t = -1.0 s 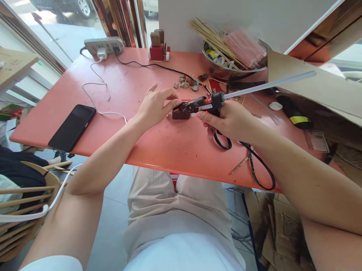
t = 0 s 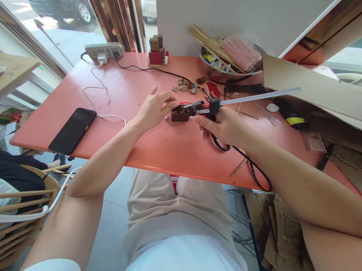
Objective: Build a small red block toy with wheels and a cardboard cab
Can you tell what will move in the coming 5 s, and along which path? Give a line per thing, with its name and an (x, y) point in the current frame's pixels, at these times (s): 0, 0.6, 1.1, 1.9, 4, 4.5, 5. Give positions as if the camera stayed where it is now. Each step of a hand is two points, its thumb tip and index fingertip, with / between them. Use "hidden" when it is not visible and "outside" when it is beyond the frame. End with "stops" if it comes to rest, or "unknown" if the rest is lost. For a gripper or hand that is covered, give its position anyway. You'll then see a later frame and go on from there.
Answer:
black hot glue gun: (205, 108) (200, 107) (196, 109) (193, 110) hidden (273, 139) hidden
left hand: (174, 101)/(175, 106) (174, 101)/(175, 105) (174, 98)/(174, 105) (175, 97)/(171, 106) (171, 117)/(174, 109) stops
right hand: (187, 118)/(198, 128) (182, 116)/(198, 128) (181, 116)/(189, 121) (183, 117)/(191, 119) unknown

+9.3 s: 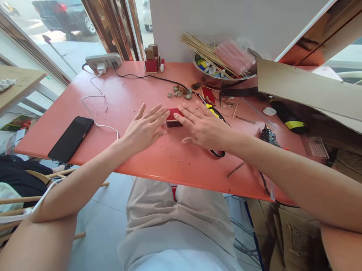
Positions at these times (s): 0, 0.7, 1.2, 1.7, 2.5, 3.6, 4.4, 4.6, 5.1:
left hand: (160, 127)/(171, 113) (165, 136)/(173, 115) (170, 128)/(167, 103) (168, 135)/(171, 107) (169, 136)/(176, 110) (172, 126)/(165, 97) (173, 137)/(173, 108) (171, 136)/(173, 108) (170, 134)/(171, 107)
right hand: (179, 138)/(168, 114) (177, 135)/(169, 115) (174, 138)/(169, 114) (173, 142)/(169, 115) (173, 120)/(168, 111) (168, 133)/(169, 108) (170, 132)/(168, 109) (168, 119)/(167, 102) (169, 124)/(166, 104)

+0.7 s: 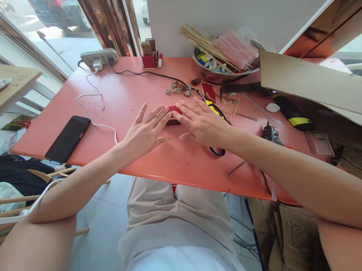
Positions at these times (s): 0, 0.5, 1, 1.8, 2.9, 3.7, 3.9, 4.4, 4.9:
left hand: (164, 135)/(172, 114) (169, 127)/(165, 101) (167, 134)/(169, 106) (167, 135)/(175, 109) (170, 125)/(163, 95) (172, 136)/(172, 106) (170, 135)/(171, 106) (169, 133)/(169, 106) (169, 132)/(168, 106)
right hand: (176, 134)/(167, 114) (173, 137)/(168, 112) (172, 141)/(168, 113) (171, 119)/(166, 110) (167, 132)/(167, 106) (169, 131)/(167, 108) (167, 118)/(165, 100) (168, 123)/(165, 102) (186, 114)/(182, 110)

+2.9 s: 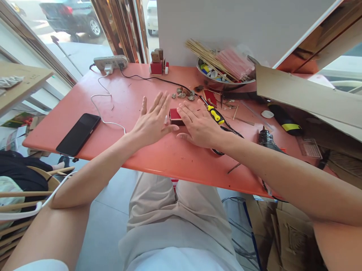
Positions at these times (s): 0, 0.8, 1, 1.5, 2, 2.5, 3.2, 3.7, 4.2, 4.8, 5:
left hand: (175, 127)/(169, 98) (176, 137)/(177, 109) (174, 136)/(176, 109) (173, 134)/(174, 109) (173, 133)/(173, 109) (173, 134)/(173, 108) (172, 130)/(173, 107) (172, 130)/(173, 108) (174, 131)/(174, 106) (174, 128)/(172, 106) (170, 124)/(168, 100)
right hand: (172, 133)/(173, 109) (173, 132)/(172, 111) (172, 119)/(170, 104) (173, 125)/(170, 105) (190, 116)/(186, 113) (201, 111)/(202, 115) (211, 117)/(207, 113) (185, 119)/(183, 117) (172, 128)/(167, 103) (167, 126)/(168, 104) (167, 124)/(165, 104)

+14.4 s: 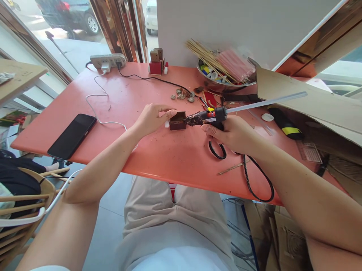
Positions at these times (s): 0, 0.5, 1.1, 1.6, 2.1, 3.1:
black hot glue gun: (209, 117) (203, 117) (209, 116) (198, 116) (196, 115) (204, 132)
right hand: (193, 126)/(212, 136) (187, 126)/(204, 135) (193, 126)/(211, 136) (185, 125)/(198, 134) (183, 123)/(190, 131) (198, 133)/(208, 139)

